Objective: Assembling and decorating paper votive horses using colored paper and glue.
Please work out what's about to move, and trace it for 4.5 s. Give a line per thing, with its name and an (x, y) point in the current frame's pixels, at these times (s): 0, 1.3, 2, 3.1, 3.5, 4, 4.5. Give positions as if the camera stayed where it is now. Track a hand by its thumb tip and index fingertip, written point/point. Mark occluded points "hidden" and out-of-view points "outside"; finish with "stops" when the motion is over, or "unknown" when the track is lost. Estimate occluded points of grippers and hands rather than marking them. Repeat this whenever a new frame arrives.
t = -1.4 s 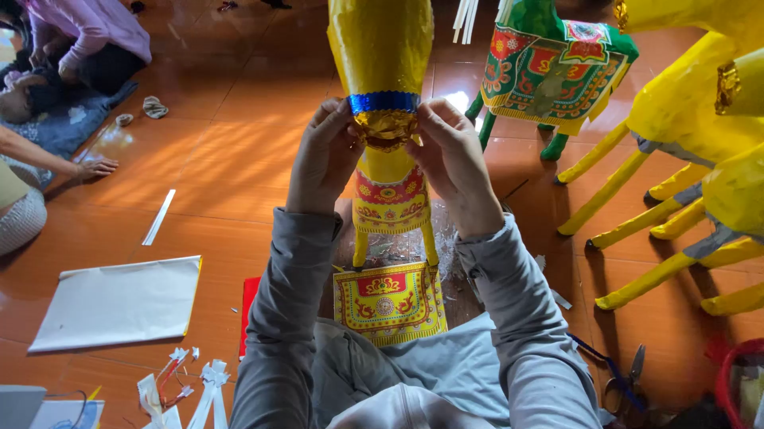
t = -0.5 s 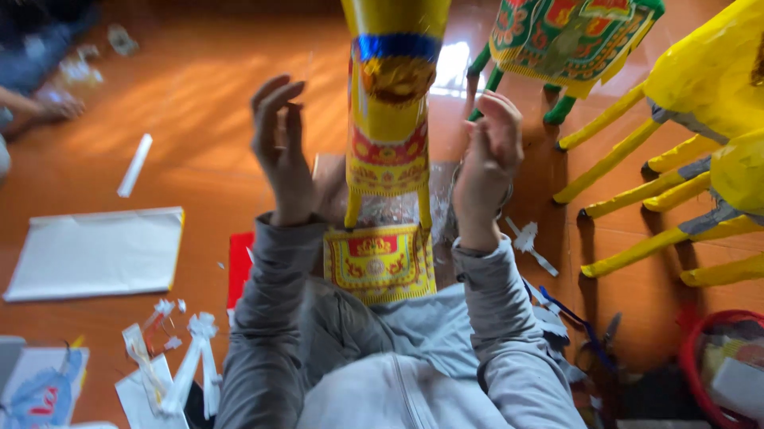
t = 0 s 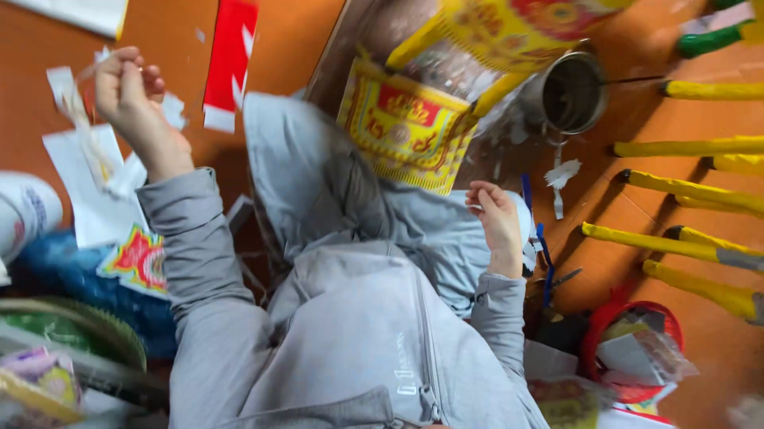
left hand: (123, 65)/(128, 55) outside outside outside outside outside (252, 150)/(241, 132)
right hand: (481, 190)/(473, 184) (715, 14)/outside outside (684, 17)/outside outside (640, 13)/outside (308, 224)/(298, 216)

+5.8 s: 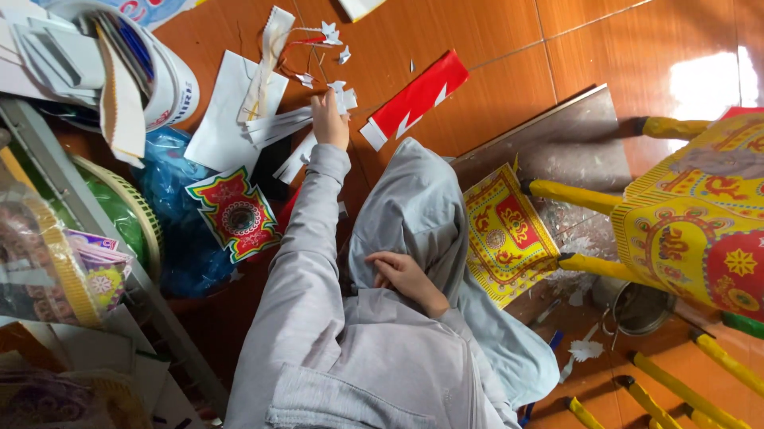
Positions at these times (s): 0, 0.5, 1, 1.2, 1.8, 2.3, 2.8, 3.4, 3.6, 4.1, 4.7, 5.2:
small white paper cutouts: (343, 98) (342, 98) (310, 53) (312, 56) (315, 55) (317, 59) (339, 85) (341, 101) (348, 102) (348, 98) (332, 83) (330, 75)
left hand: (346, 115)/(335, 93) (337, 100)/(335, 96) (313, 54)/(310, 52) (315, 65)/(308, 51) (320, 56)/(311, 44) (320, 56)/(316, 55) (337, 85)/(332, 78) (336, 97)/(334, 90) (351, 109)/(346, 98) (352, 112)/(347, 105) (333, 83)/(323, 76) (331, 75)/(322, 71)

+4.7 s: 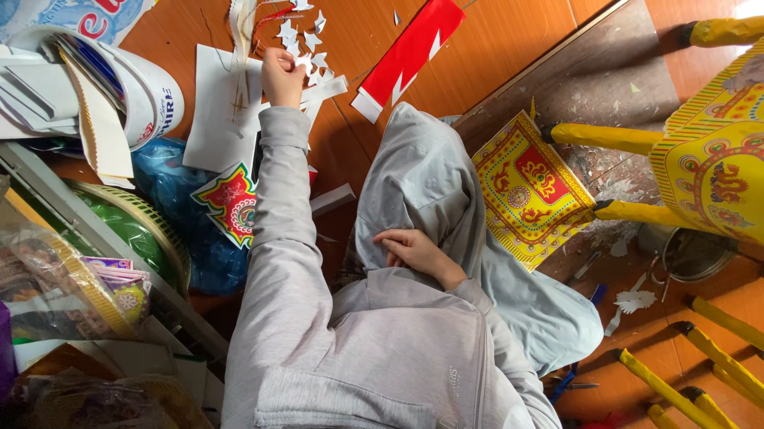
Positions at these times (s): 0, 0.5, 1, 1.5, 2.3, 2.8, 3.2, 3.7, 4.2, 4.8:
white paper tassel strip: hidden hidden hidden hidden hidden (334, 80) (336, 80) (288, 103) (507, 141) (586, 237)
white paper tassel strip: hidden hidden hidden hidden hidden hidden hidden hidden (530, 156) (640, 289)
small white paper cutouts: (303, 62) (300, 53) (296, 33) (297, 45) (315, 42) (316, 31) stops
left hand: (302, 63)/(288, 58) (298, 54)/(287, 52) (292, 43)/(293, 39) (286, 47)/(287, 41) (313, 61)/(313, 52) (340, 79)/(330, 72) (335, 74)/(332, 70) (297, 70)/(297, 63) (512, 139)/(518, 126) (588, 234)/(591, 230)
right hand: (384, 244)/(373, 243) (384, 245)/(373, 244) (383, 245)/(371, 245) (382, 242)/(370, 242) (381, 238)/(369, 239) (379, 236)/(368, 235) (382, 235)/(371, 235) (387, 232)/(373, 230) (489, 214)/(492, 198) (664, 292)/(667, 292)

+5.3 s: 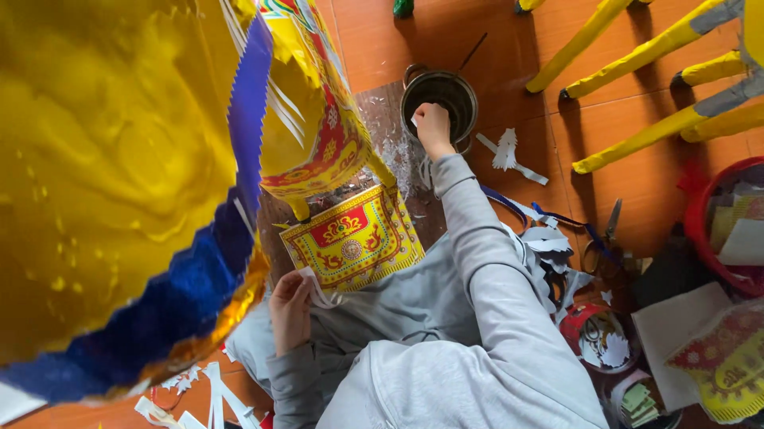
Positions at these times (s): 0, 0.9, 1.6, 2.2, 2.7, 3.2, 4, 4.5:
white paper tassel strip: (315, 287) (314, 287) (311, 305) (314, 304) (309, 304) (249, 288) (245, 230) (246, 246)
white paper tassel strip: (420, 149) (390, 168) (336, 258) (344, 258) (327, 267) (370, 227) (310, 162) (319, 148)
left hand: (305, 280)/(304, 272) (305, 285)/(303, 274) (307, 303)/(307, 281) (312, 305)/(317, 290) (308, 298)/(313, 285) (235, 263)/(226, 241) (176, 166)/(124, 139) (166, 173)/(117, 133)
right hand: (417, 112)/(415, 114) (391, 166)/(384, 150) (324, 276)/(313, 267) (330, 294)/(310, 298) (329, 296)/(305, 298) (357, 233)/(338, 217) (283, 147)/(261, 100) (284, 100)/(261, 81)

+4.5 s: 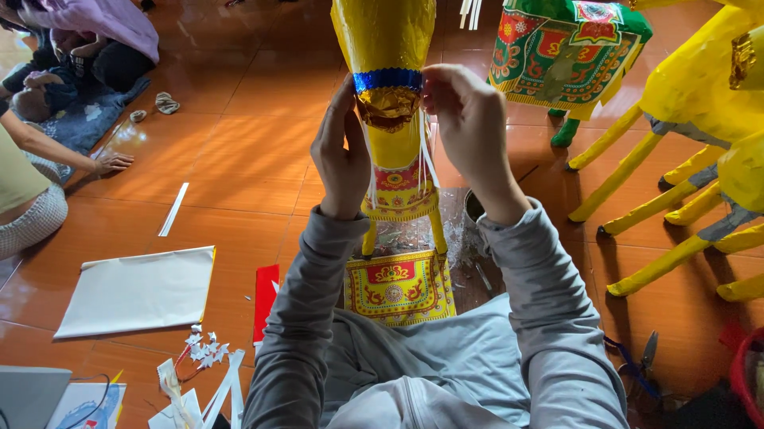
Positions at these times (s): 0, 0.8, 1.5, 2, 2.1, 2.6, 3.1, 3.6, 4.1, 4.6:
white paper tassel strip: (425, 145) (418, 155) (407, 155) (409, 167) stops
white fringed paper cutout: (539, 263) (539, 263) (539, 263) (539, 263) (539, 263) (539, 263) (551, 260) (538, 272) (526, 257) (432, 269)
left hand: (349, 113)/(347, 77) (344, 126)/(335, 85) (335, 128)/(323, 90) (320, 217)/(311, 201) (319, 236)/(313, 223) (447, 349)/(453, 340) (413, 357)/(414, 345) (424, 349)/(427, 336) (434, 315)/(439, 307) (426, 271)/(432, 270)
right hand: (430, 87)/(423, 74) (440, 105)/(425, 83) (426, 102)/(409, 83) (517, 190)/(516, 194) (578, 236)/(578, 225) (603, 400)/(601, 394) (551, 269)/(565, 269) (549, 280)/(551, 280) (533, 283)/(536, 265) (451, 265)/(453, 251)

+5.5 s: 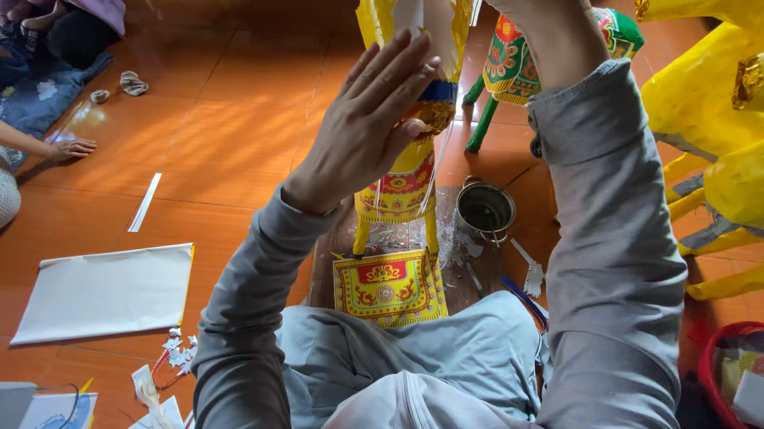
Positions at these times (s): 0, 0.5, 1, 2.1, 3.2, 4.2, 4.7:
white fringed paper cutout: (420, 26) (412, 27) (416, 37) (407, 69) hidden hidden hidden
left hand: (425, 122)/(430, 58) (424, 126)/(422, 66) (426, 130)/(425, 76) (359, 144)/(374, 111) (441, 313)/(444, 308) (476, 394)/(481, 393) (467, 424)/(471, 421)

